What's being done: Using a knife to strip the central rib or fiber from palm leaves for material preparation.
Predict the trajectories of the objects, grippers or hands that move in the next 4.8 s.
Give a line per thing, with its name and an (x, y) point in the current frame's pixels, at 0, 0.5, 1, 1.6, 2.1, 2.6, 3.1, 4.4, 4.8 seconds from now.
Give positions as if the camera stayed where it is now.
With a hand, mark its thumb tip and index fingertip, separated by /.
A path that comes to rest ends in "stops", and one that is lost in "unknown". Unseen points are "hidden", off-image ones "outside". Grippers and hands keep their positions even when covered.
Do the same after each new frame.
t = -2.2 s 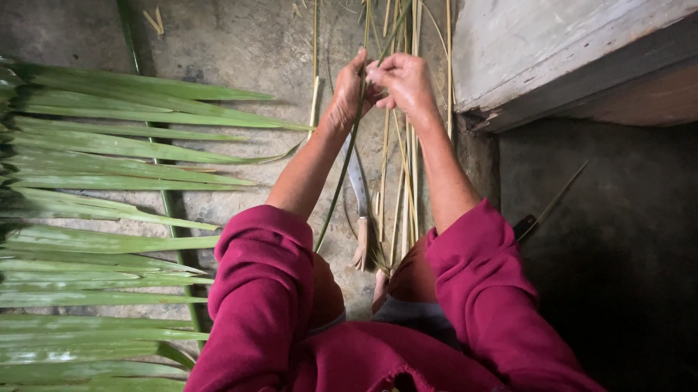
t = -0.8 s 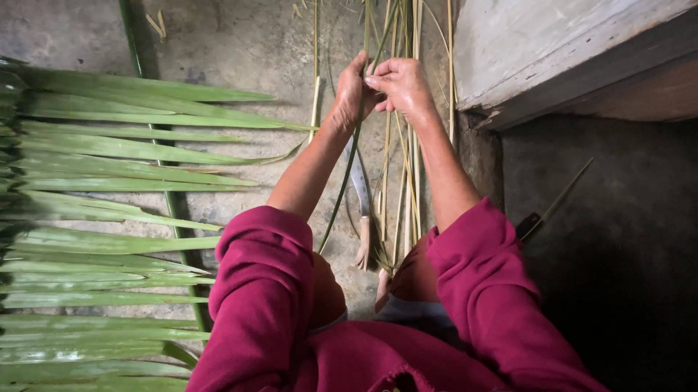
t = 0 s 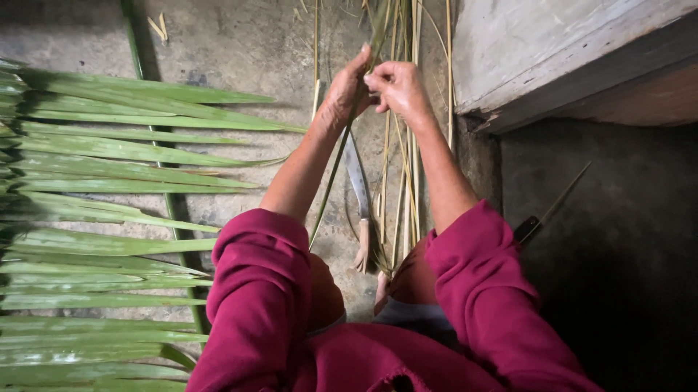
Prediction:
left hand: (363, 47)/(384, 67) (352, 54)/(367, 64) (345, 51)/(360, 63) (354, 53)/(369, 66) (348, 55)/(362, 66) (349, 53)/(359, 70) (348, 50)/(356, 76) (348, 57)/(360, 74) (355, 59)/(362, 76)
right hand: (368, 79)/(368, 81) (365, 80)/(370, 82) (359, 96)/(361, 92) (362, 81)/(366, 89) (361, 88)/(363, 91) (351, 79)/(355, 86) (350, 73)/(351, 80) (349, 84)/(354, 84) (354, 80)/(359, 81)

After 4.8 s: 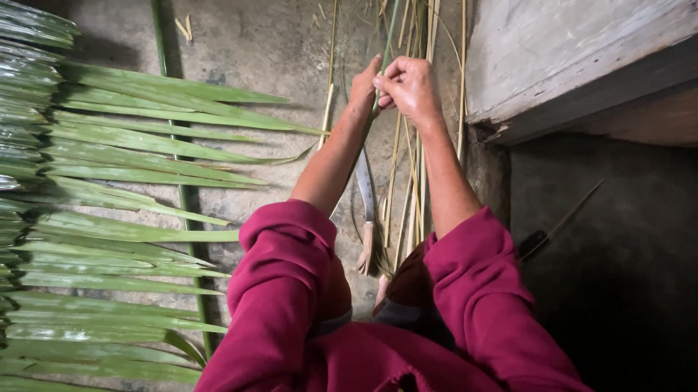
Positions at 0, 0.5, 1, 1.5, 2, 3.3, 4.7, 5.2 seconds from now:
left hand: (378, 60)/(383, 78) (375, 54)/(386, 89) (375, 68)/(378, 94) (373, 67)/(377, 91) (372, 69)/(376, 94) (373, 47)/(388, 68) (380, 48)/(389, 75) (374, 48)/(392, 67)
right hand: (378, 81)/(382, 82) (389, 66)/(391, 67) (386, 65)/(392, 63) (385, 65)/(394, 64) (389, 63)/(396, 62) (378, 86)/(383, 76) (381, 78)/(387, 74) (383, 74)/(390, 72)

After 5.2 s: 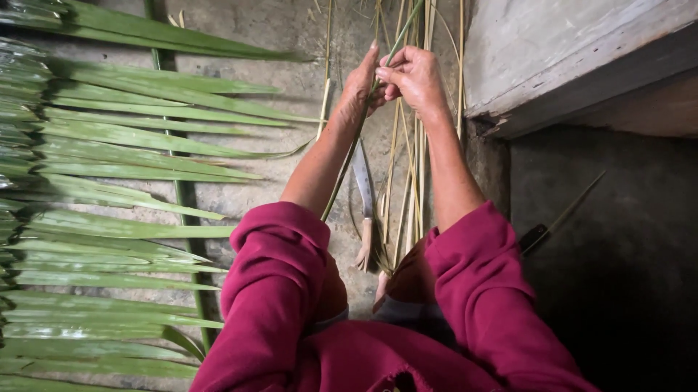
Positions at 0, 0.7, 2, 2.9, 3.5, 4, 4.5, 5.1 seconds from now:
left hand: (371, 45)/(390, 64) (370, 46)/(378, 74) (358, 48)/(375, 69) (371, 44)/(374, 74) (357, 46)/(374, 67) (379, 45)/(386, 78) (365, 45)/(383, 66) (370, 42)/(377, 74)
right hand: (380, 71)/(388, 69) (371, 82)/(379, 78) (370, 82)/(375, 85) (371, 77)/(375, 75) (370, 83)/(377, 79) (376, 75)/(379, 73) (378, 72)/(380, 68) (373, 74)/(373, 73)

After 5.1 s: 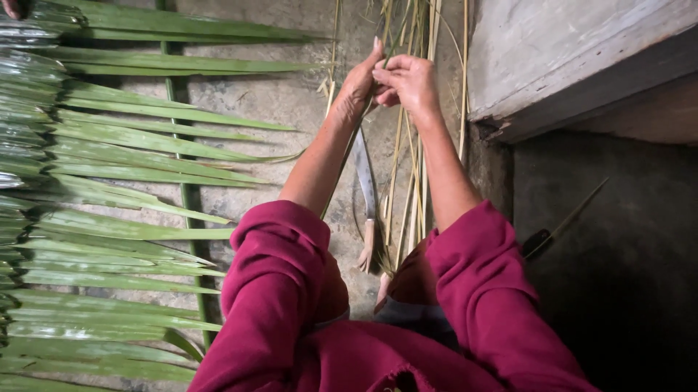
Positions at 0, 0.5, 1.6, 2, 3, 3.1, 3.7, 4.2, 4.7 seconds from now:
left hand: (375, 41)/(381, 73) (366, 44)/(380, 66) (374, 42)/(382, 70) (365, 41)/(379, 64) (374, 47)/(380, 72) (374, 45)/(377, 71) (368, 44)/(378, 67) (367, 39)/(375, 64) (380, 56)/(385, 74)

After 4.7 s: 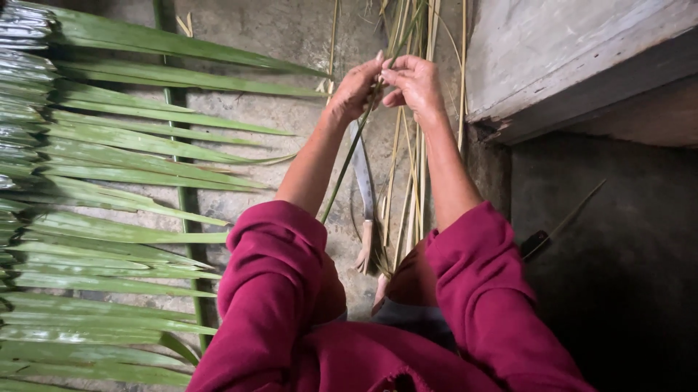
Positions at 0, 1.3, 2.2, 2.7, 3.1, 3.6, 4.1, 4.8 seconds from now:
left hand: (380, 57)/(385, 74) (375, 43)/(378, 71) (365, 45)/(377, 63) (359, 47)/(373, 64) (372, 37)/(380, 67) (368, 44)/(375, 68) (358, 46)/(373, 64) (354, 48)/(368, 63)
right hand: (385, 73)/(385, 67) (374, 77)/(380, 76) (377, 72)/(383, 69) (372, 82)/(375, 78) (380, 69)/(381, 66) (375, 78)/(379, 74) (375, 74)/(378, 70) (368, 91)/(370, 85)

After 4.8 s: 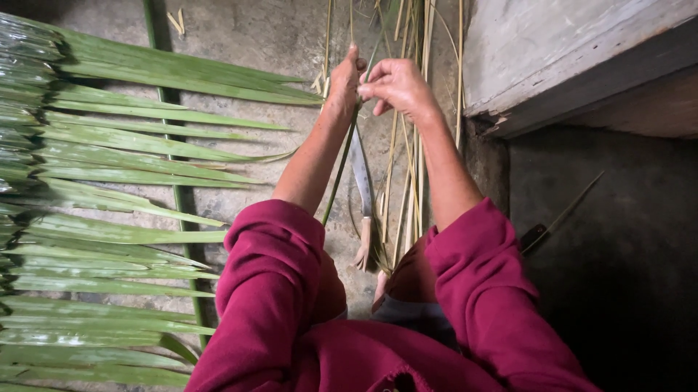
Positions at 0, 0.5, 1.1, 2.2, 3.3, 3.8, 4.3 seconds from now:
left hand: (350, 47)/(364, 62) (367, 41)/(376, 65) (355, 45)/(371, 65) (362, 44)/(368, 66) (362, 43)/(371, 58) (363, 44)/(374, 64) (354, 42)/(364, 66)
right hand: (364, 89)/(366, 84) (375, 69)/(382, 69) (373, 67)/(382, 68) (374, 69)/(383, 68) (364, 85)/(369, 80) (376, 67)/(385, 66) (375, 64)/(382, 63)

